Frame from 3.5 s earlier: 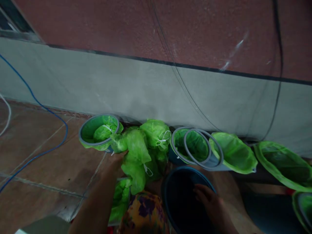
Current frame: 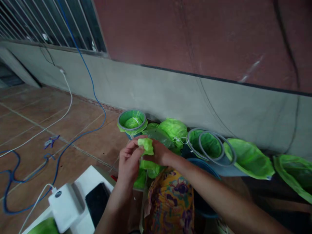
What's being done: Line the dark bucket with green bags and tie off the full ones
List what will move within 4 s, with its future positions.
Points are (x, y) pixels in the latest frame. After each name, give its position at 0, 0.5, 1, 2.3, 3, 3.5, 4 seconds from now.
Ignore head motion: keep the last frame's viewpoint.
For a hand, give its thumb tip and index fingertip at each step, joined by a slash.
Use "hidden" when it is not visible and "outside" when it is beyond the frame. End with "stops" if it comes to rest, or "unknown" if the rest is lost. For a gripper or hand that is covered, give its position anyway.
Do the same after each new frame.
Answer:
green plastic bin bag: (146, 146) (181, 149) (249, 190) (260, 227) outside outside outside
left hand: (143, 148)/(143, 144) (131, 133)/(132, 133) (166, 148)/(162, 145) (175, 157)/(178, 152) (205, 160)/(207, 157) (199, 159)/(201, 157) (240, 185)/(242, 182)

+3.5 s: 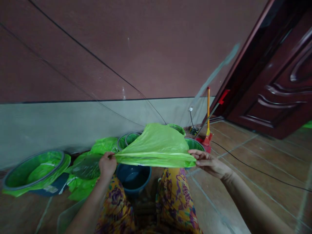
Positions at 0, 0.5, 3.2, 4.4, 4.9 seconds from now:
green plastic bin bag: (156, 147) (170, 141) (200, 191) (175, 193) (177, 193)
left hand: (112, 156)/(115, 154) (131, 154)/(132, 152) (160, 166)/(162, 171) (150, 172)/(148, 165) (151, 164)/(149, 156)
right hand: (196, 163)/(188, 153) (211, 148)/(210, 145) (153, 214)/(155, 221) unknown

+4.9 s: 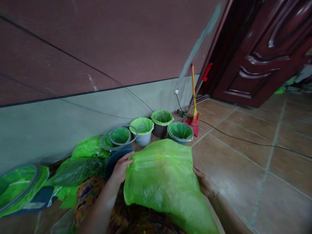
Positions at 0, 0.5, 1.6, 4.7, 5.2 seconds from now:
green plastic bin bag: (166, 182) (166, 166) (158, 173) (125, 168) (124, 169)
left hand: (134, 160)/(134, 152) (120, 156)/(121, 142) unknown
right hand: (193, 170)/(190, 165) (207, 164)/(201, 150) (189, 152)/(189, 158) (129, 156)/(128, 158) unknown

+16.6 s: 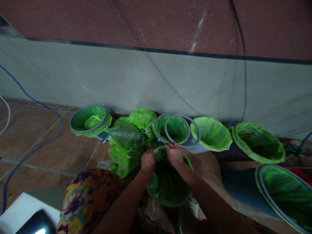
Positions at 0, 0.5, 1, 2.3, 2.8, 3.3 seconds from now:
green plastic bin bag: (170, 177) (170, 179) (170, 179) (170, 181) (172, 183) (168, 180)
dark blue bucket: (170, 178) (170, 180) (170, 182) (170, 184) (172, 184) (167, 181)
left hand: (152, 154)/(155, 153) (148, 158)/(148, 158) unknown
right hand: (168, 150)/(165, 148) (176, 153)/(175, 151) (193, 173)/(193, 173) (178, 149)/(177, 151) (178, 156)/(176, 155) (186, 163)/(186, 161)

